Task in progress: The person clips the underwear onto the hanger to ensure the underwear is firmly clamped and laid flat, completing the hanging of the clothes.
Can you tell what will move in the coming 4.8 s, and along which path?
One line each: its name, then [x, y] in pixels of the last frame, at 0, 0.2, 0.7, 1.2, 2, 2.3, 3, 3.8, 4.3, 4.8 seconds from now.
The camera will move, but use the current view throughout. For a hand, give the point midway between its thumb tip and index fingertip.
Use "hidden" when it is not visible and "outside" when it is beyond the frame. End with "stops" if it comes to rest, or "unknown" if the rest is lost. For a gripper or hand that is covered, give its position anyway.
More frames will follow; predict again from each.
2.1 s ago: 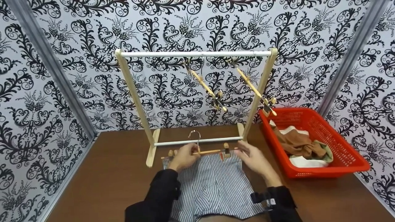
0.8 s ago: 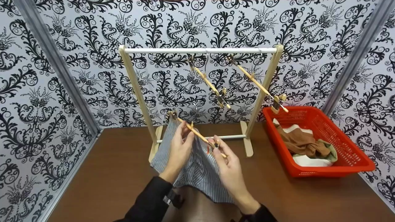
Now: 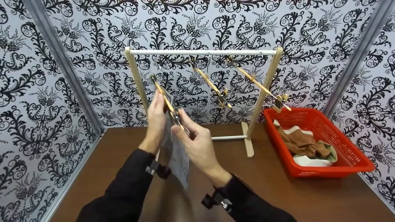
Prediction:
striped boxer shorts: [178, 154] [170, 148] [161, 146] [160, 147] [157, 148] [161, 148] [157, 118] stops
wooden clip hanger: [167, 101] [158, 95] [148, 81] [145, 80] [143, 83] [146, 82] stops
left hand: [160, 92] [152, 84] [147, 73] [142, 73] [141, 78] [141, 79] [177, 99] [289, 150] [297, 169] [291, 161]
right hand: [178, 119] [168, 113] [152, 99] [147, 94] [144, 96] [151, 99] [219, 144] [303, 142] [316, 149] [313, 139]

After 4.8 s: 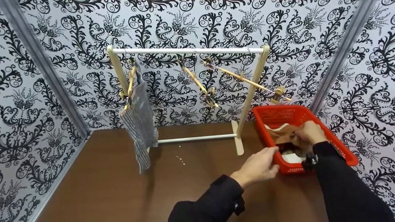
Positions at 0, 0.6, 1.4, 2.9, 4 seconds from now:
brown boxer briefs with cream waistband: [288, 136] [265, 122] [224, 152] [203, 165] [199, 151]
left hand: [279, 159] [256, 133] [225, 159] [173, 142] [165, 143]
right hand: [300, 136] [279, 108] [237, 140] [229, 169] [244, 138]

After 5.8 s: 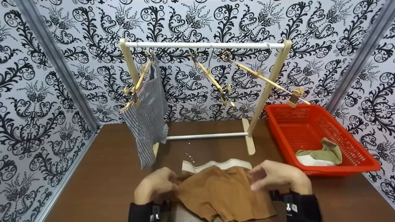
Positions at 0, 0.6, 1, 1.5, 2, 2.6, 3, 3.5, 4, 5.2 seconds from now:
wooden clip hanger: [260, 76] [260, 76] [260, 76] [260, 76] [260, 76] [260, 76] [260, 76] [260, 76] [260, 76] [269, 92]
left hand: [180, 182] [188, 163] [184, 153] [208, 175] [208, 181] [209, 172] [231, 154] [251, 110] [263, 90] [280, 102]
right hand: [252, 185] [240, 172] [238, 176] [229, 174] [231, 178] [254, 143] [293, 120] [304, 102] [300, 98] [295, 129]

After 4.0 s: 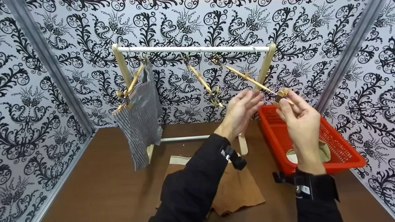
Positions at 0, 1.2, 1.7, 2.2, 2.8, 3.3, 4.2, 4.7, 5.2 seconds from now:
wooden clip hanger: [249, 78] [257, 93] [242, 115] [228, 117] [214, 130] [208, 141] [207, 152] stops
left hand: [252, 91] [267, 102] [251, 123] [194, 118] [179, 126] [177, 143] [178, 154] [173, 157] [173, 161]
right hand: [285, 98] [281, 128] [271, 137] [265, 132] [249, 129] [238, 137] [234, 151] [233, 148] [215, 143]

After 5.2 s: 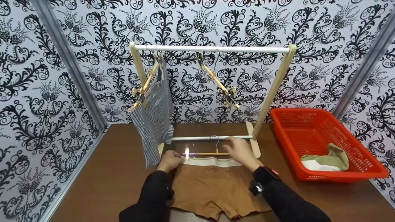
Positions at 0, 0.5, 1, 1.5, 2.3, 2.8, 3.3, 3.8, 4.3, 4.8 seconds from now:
brown boxer briefs with cream waistband: [219, 186] [219, 186] [202, 188] [201, 189] [208, 188] [210, 189] [211, 188] [211, 188] [211, 189] [206, 190]
wooden clip hanger: [216, 154] [218, 154] [217, 154] [217, 154] [219, 154] [220, 154] [223, 154] [225, 154] [223, 155] [217, 155]
right hand: [226, 144] [191, 150] [189, 155] [189, 156] [185, 157] [186, 155] [187, 154] [187, 154] [187, 156] [186, 157]

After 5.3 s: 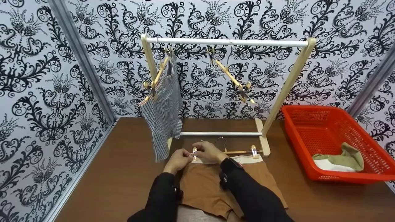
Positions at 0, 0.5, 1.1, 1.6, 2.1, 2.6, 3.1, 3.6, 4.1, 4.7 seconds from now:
brown boxer briefs with cream waistband: [215, 186] [226, 183] [226, 183] [237, 185] [241, 185] [242, 186] [241, 185] [241, 184] [239, 183] [239, 181]
left hand: [193, 160] [191, 155] [223, 144] [247, 153] [249, 159] [249, 159] [252, 155] [254, 145] [256, 143] [255, 140]
right hand: [195, 152] [218, 140] [265, 152] [261, 163] [260, 164] [256, 162] [258, 157] [262, 150] [258, 152] [259, 153]

